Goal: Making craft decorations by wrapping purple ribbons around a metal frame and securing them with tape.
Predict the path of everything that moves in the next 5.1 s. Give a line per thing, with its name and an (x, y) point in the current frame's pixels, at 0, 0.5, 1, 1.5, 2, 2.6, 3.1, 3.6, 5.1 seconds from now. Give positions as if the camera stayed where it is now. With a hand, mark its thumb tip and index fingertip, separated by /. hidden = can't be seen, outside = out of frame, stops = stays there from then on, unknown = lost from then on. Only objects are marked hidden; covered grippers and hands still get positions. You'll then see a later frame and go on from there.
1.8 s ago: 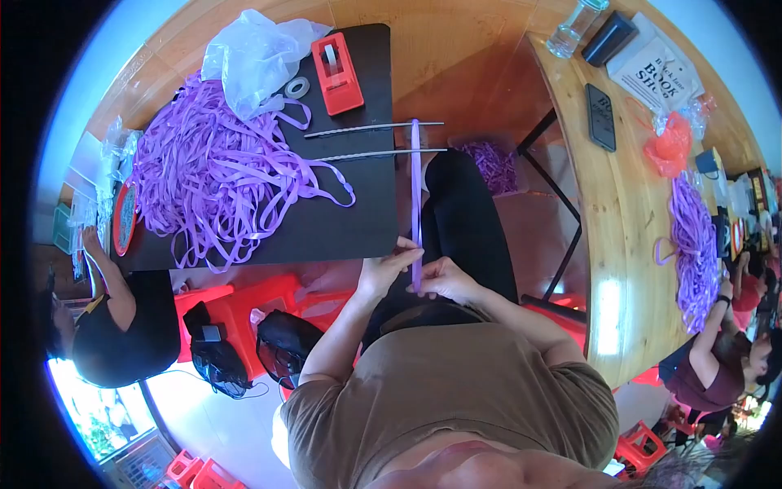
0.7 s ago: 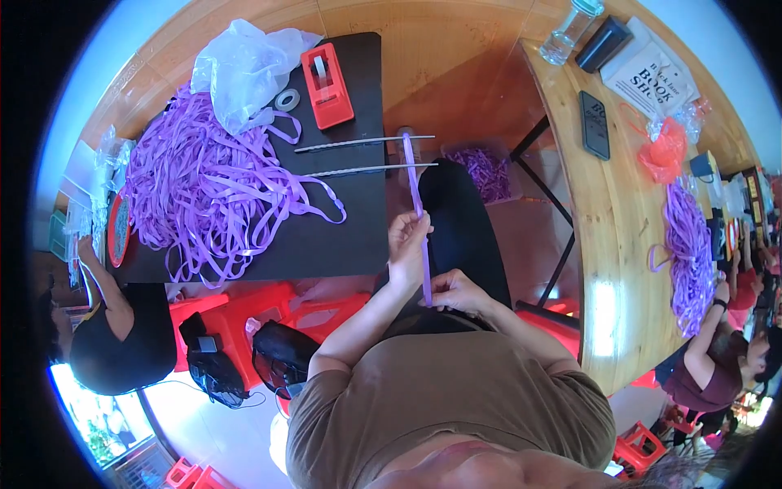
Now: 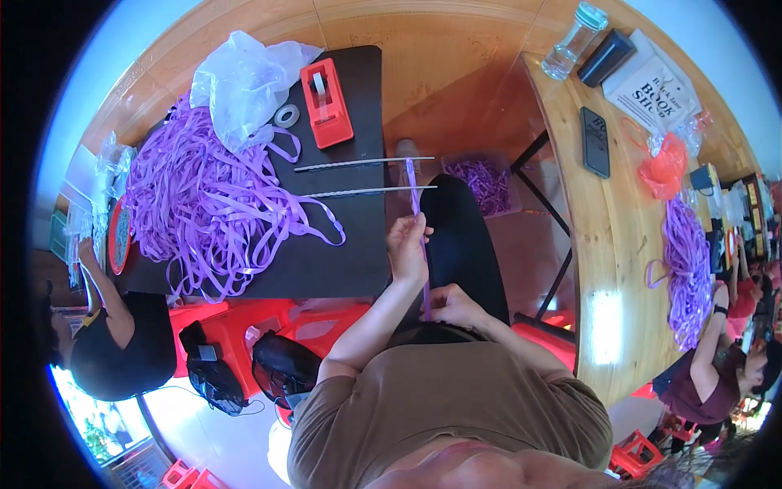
purple ribbon lanyard: (420, 226) (421, 229) (419, 224) (415, 202) (416, 195) (469, 218) (474, 245) (475, 254) (459, 248)
left hand: (420, 216)/(420, 219) (421, 211)/(420, 210) (418, 218)/(427, 215) (416, 218)/(427, 215) (415, 217)/(425, 215) (461, 235)/(456, 208) (463, 240)/(478, 250) (471, 263)/(481, 266) (448, 261)/(459, 265)
right hand: (422, 319)/(423, 312) (422, 321)/(427, 316) (448, 285)/(444, 283) (427, 183)/(421, 178) (417, 167)/(409, 158) (494, 205)/(494, 197) (484, 240)/(484, 239) (483, 253)/(484, 252) (472, 240)/(468, 230)

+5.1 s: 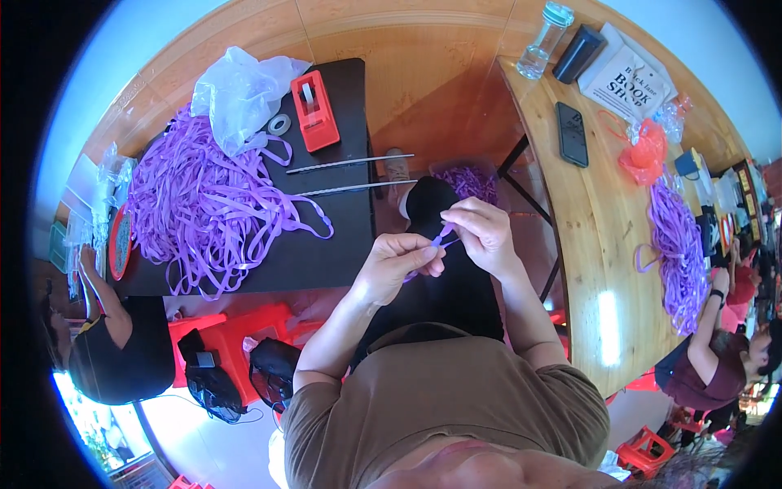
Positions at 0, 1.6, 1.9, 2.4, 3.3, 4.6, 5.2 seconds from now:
purple ribbon lanyard: (440, 237) (397, 208) (397, 234) (395, 237) (397, 235) (395, 222) (395, 226)
left hand: (430, 249)/(441, 253) (404, 242)/(416, 240) (398, 268)/(409, 267) (398, 272)/(403, 268) (402, 264)/(401, 257) (404, 272)/(403, 272) (389, 270)/(404, 271)
right hand: (452, 230)/(447, 219) (396, 234)/(390, 226) (405, 299)/(407, 302) (402, 313)/(399, 318) (401, 315)/(398, 314) (406, 240)/(393, 225) (401, 247)/(395, 240)

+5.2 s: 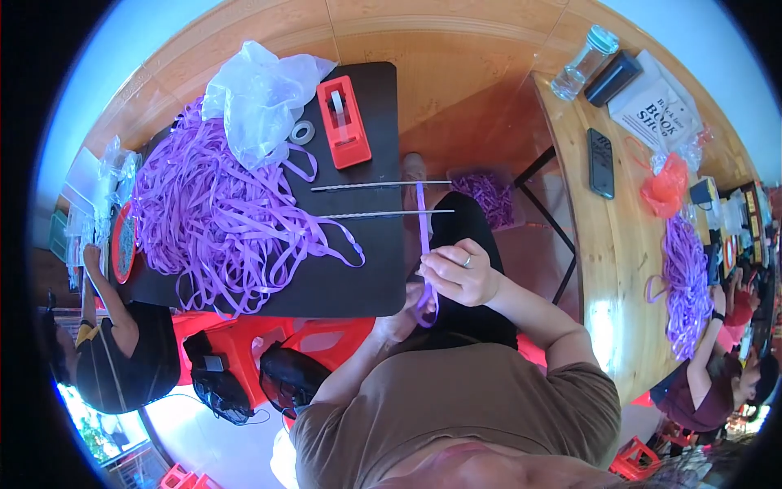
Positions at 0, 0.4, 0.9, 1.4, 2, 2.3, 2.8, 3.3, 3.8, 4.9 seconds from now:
purple ribbon lanyard: (425, 251) (430, 209) (421, 180) (422, 210) (418, 208) (419, 210) (419, 221) (420, 226) (422, 229) (426, 237)
left hand: (415, 293)/(429, 293) (438, 273)/(447, 266) (431, 230)/(429, 215) (423, 206)/(414, 188) (425, 221)/(432, 216) (424, 220)/(430, 213) (433, 255)/(423, 236) (426, 268)/(431, 269) (428, 275)/(434, 277) (438, 295)/(441, 285)
right hand: (433, 276)/(430, 271) (433, 182)/(427, 177) (413, 152)/(417, 153) (416, 197)/(417, 196) (437, 274)/(433, 266) (444, 275)/(444, 257) (431, 306)/(427, 283) (433, 314)/(426, 282) (445, 258)/(437, 247) (433, 273)/(429, 264)

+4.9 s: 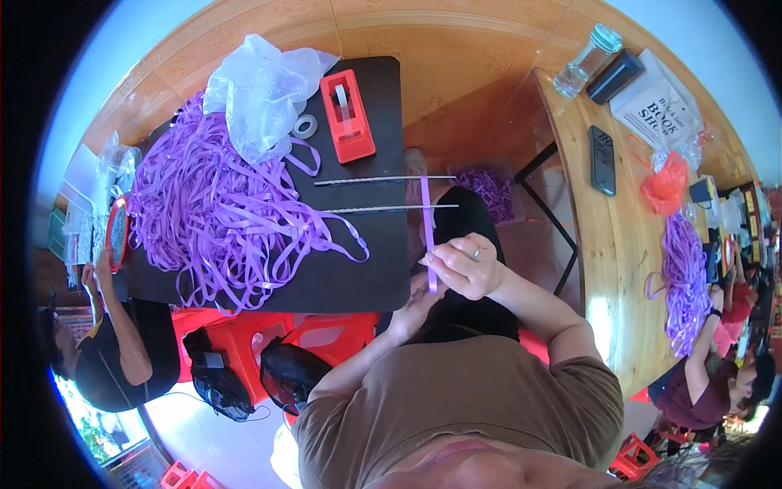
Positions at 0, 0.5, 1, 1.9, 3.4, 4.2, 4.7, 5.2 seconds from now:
purple ribbon lanyard: (429, 232) (426, 178) (424, 201) (418, 193) (425, 197) stops
piece of clear tape: hidden hidden hidden hidden hidden (347, 114) (354, 141) (358, 145)
left hand: (441, 291)/(443, 280) (443, 238)/(435, 220) (426, 200)/(410, 183) (426, 205)/(424, 194) (390, 208)/(436, 206) stops
right hand: (436, 268)/(433, 259) (420, 155)/(428, 155) (421, 185)/(419, 190) (428, 218)/(424, 216) (398, 132)/(395, 134) (349, 120)/(350, 124) (357, 150)/(362, 156) (360, 152)/(366, 154)

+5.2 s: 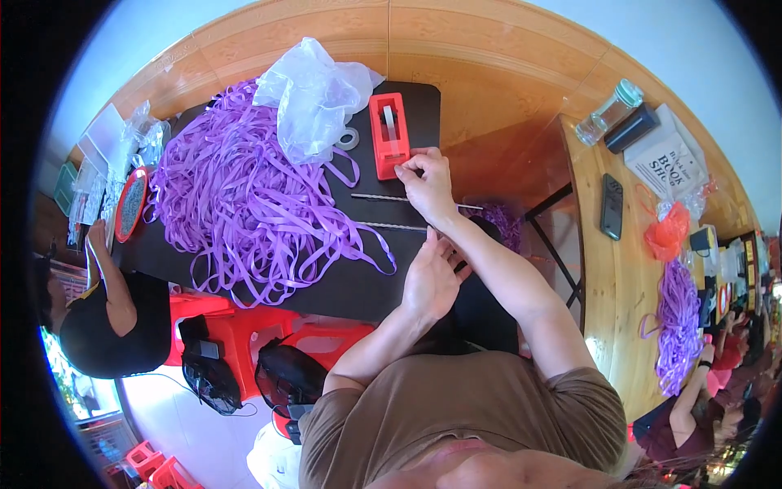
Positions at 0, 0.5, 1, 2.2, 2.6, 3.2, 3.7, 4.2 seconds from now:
piece of clear tape: (396, 165) (426, 170) (452, 212) hidden hidden hidden hidden hidden
right hand: (396, 172)/(401, 174) (434, 182)/(438, 183) (459, 222)/(463, 227) (452, 224)/(463, 226) (455, 226)/(467, 228) (460, 222)/(462, 220) (469, 219)/(455, 221) (457, 225)/(448, 226)

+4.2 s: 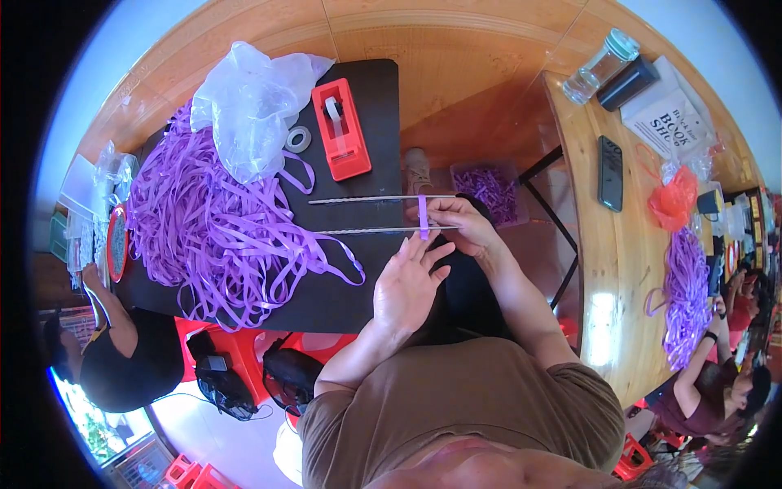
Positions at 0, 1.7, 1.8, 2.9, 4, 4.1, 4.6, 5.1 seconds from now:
right hand: (433, 214)/(424, 215) (426, 210)/(431, 172) (426, 210)/(430, 172) (458, 196)/(446, 182) (419, 218)/(415, 213) (422, 218)/(418, 212) (430, 212)/(427, 211) (444, 213)/(427, 215)

